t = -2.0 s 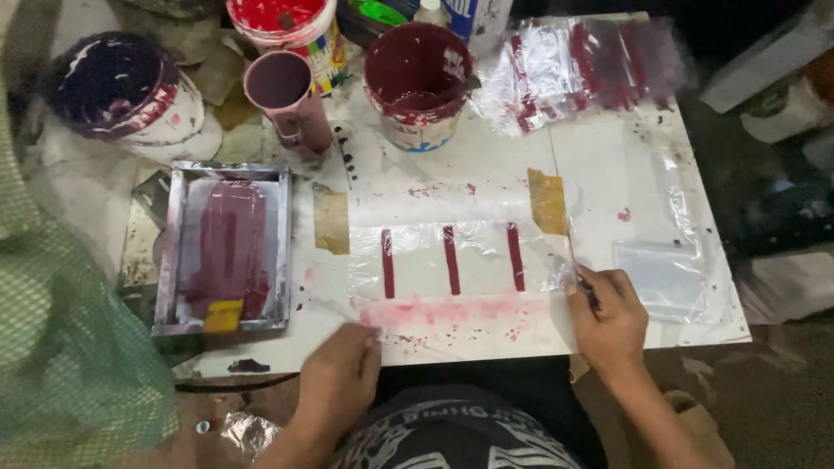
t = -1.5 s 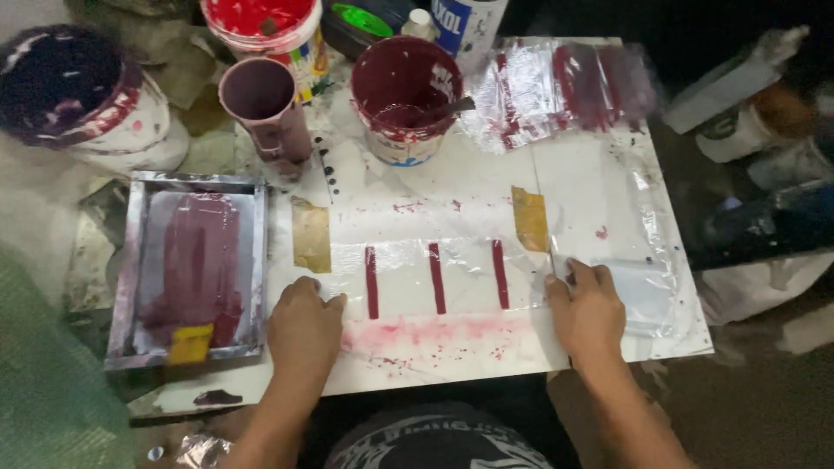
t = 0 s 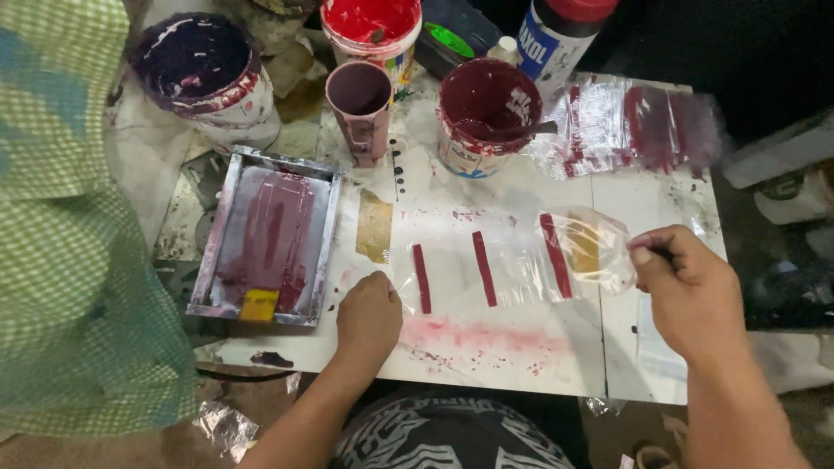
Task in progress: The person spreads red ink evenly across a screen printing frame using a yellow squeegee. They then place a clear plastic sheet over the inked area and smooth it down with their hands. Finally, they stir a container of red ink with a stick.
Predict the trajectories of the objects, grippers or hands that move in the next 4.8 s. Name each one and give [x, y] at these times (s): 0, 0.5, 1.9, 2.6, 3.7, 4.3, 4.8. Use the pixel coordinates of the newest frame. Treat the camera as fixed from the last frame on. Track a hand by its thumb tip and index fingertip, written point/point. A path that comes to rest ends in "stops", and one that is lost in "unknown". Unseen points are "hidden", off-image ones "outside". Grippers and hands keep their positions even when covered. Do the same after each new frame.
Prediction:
clear plastic sheet with three red stripes: [485, 268] [551, 222] [635, 122] stops
blank clear plastic sheet: [697, 258] [697, 258] [697, 258] [680, 278] [613, 285] [499, 281] [484, 288]
left hand: [384, 294]/[387, 303] [435, 256]/[434, 266] [571, 175]/[545, 152] [651, 299]/[644, 281] [592, 217]/[573, 209] [412, 255]/[406, 248] [377, 264]/[376, 262]
right hand: [645, 254]/[635, 253] [734, 200]/[725, 198] [762, 178]/[767, 164] [706, 295]/[705, 292] [628, 371]/[626, 362] [596, 325]/[611, 318] [592, 301]/[594, 297]

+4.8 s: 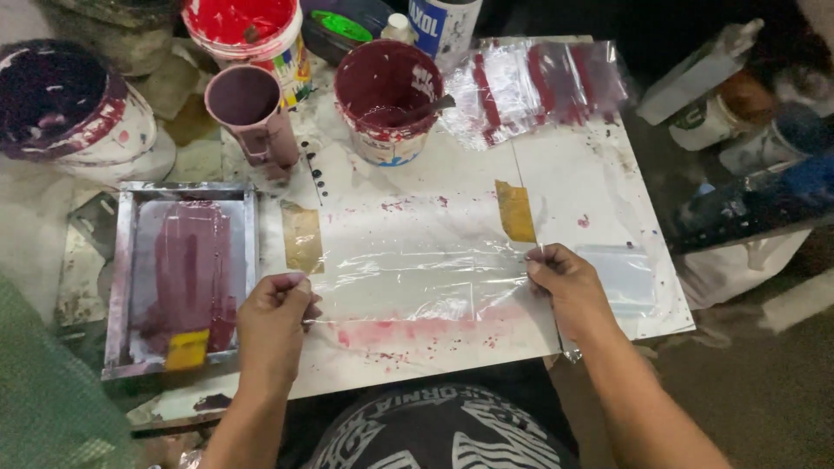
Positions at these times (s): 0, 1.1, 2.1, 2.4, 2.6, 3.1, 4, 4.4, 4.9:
blank clear plastic sheet: [424, 280] [425, 281] [420, 279] [420, 279] [424, 280] [424, 279] [439, 269] [429, 279] [417, 291]
left hand: [303, 283]/[304, 281] [311, 301]/[302, 287] [325, 306]/[305, 282] [310, 303]/[301, 283] [332, 302]/[309, 306] [324, 280]/[306, 282] [349, 290]/[352, 283] [355, 296]/[358, 297] [303, 281]/[308, 281]
right hand: [529, 268]/[531, 264] [532, 259]/[531, 250] [515, 304]/[520, 280] [520, 301]/[522, 277] [520, 302]/[524, 280] [522, 299]/[523, 277] [516, 276]/[531, 234] [457, 260]/[448, 243] [528, 270]/[519, 269]

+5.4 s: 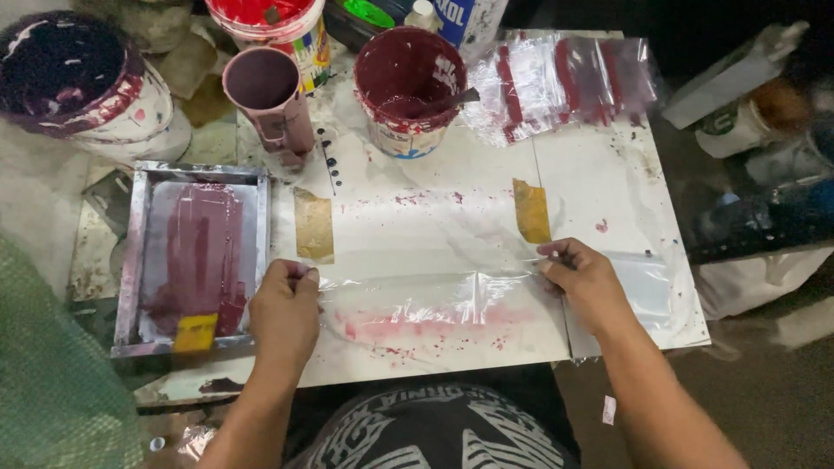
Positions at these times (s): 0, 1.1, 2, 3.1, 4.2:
blank clear plastic sheet: [430, 298] [426, 284] [436, 282] [429, 284] [437, 280]
left hand: [307, 276]/[310, 276] [317, 276]/[307, 270] [358, 290]/[344, 267] [373, 307]/[357, 268] [393, 282]/[385, 256]
right hand: [542, 265]/[539, 257] [536, 273]/[548, 241] [547, 264]/[557, 245] [513, 287]/[527, 257] [530, 275]/[545, 257]

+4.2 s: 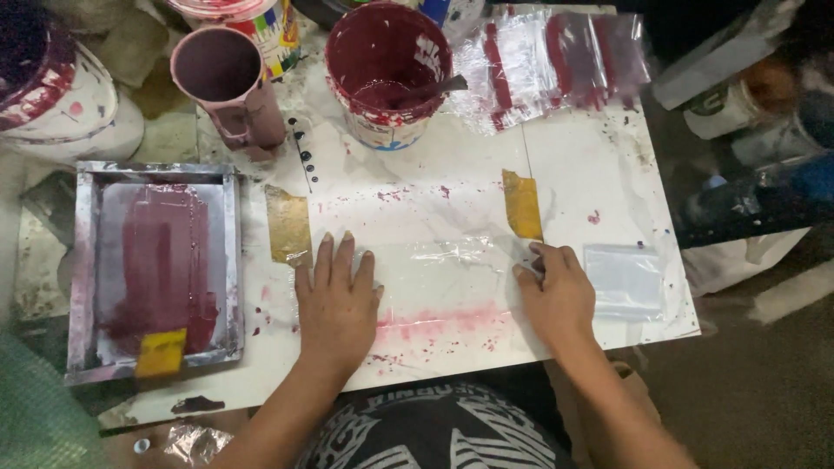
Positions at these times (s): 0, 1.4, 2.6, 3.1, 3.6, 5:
blank clear plastic sheet: [424, 280] [420, 283] [420, 261] [416, 278] [408, 286] [405, 278]
left hand: [377, 284]/[368, 257] [377, 264]/[393, 232] [298, 256]/[306, 268] [300, 305]/[304, 313] [356, 327]/[332, 279] [407, 336]/[383, 273]
right hand: [520, 271]/[535, 251] [541, 255]/[529, 243] [547, 239]/[546, 234] [530, 285]/[517, 285] [527, 299]/[519, 276] [420, 323]/[440, 257]

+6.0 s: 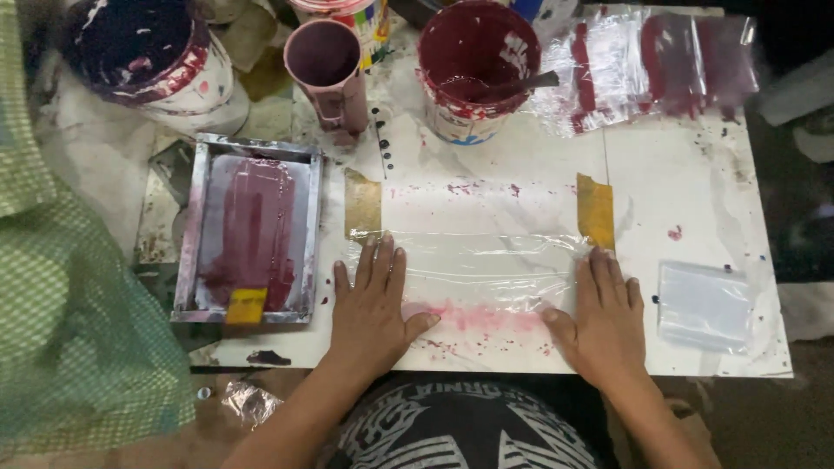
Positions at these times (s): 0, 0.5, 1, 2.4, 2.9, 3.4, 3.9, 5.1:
left hand: [438, 316]/[400, 256] [435, 299]/[380, 242] [484, 305]/[459, 251] [483, 326]/[463, 246] [487, 324]/[462, 246] [438, 291]/[405, 222] [441, 325]/[401, 258] [446, 322]/[412, 255]
right hand: [545, 309]/[581, 263] [545, 306]/[581, 263] [476, 299]/[495, 249] [539, 366]/[569, 299] [507, 359]/[525, 282] [522, 351]/[544, 291] [527, 350]/[545, 292] [524, 298]/[550, 247]

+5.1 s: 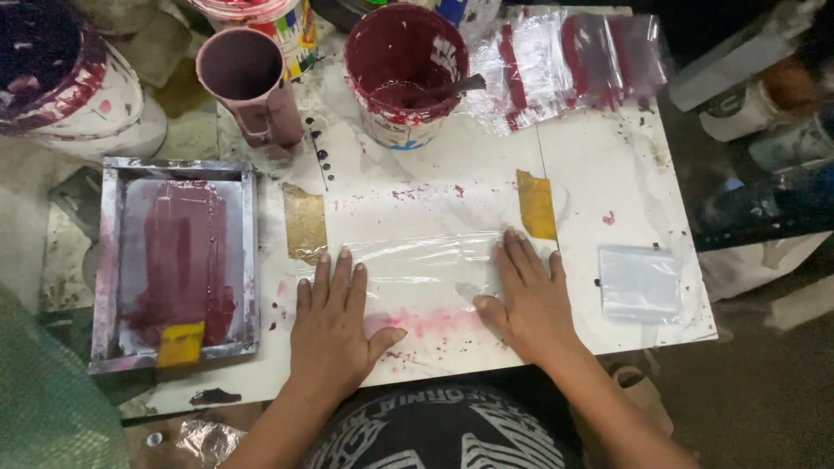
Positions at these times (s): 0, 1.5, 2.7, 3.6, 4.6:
left hand: [403, 330]/[361, 266] [377, 328]/[350, 274] [377, 335]/[344, 283] [380, 314]/[341, 267] [367, 315]/[323, 265]
right hand: [477, 296]/[497, 243] [536, 341]/[547, 303] [489, 289]/[505, 242] [499, 283]/[514, 250] [519, 288]/[535, 248]

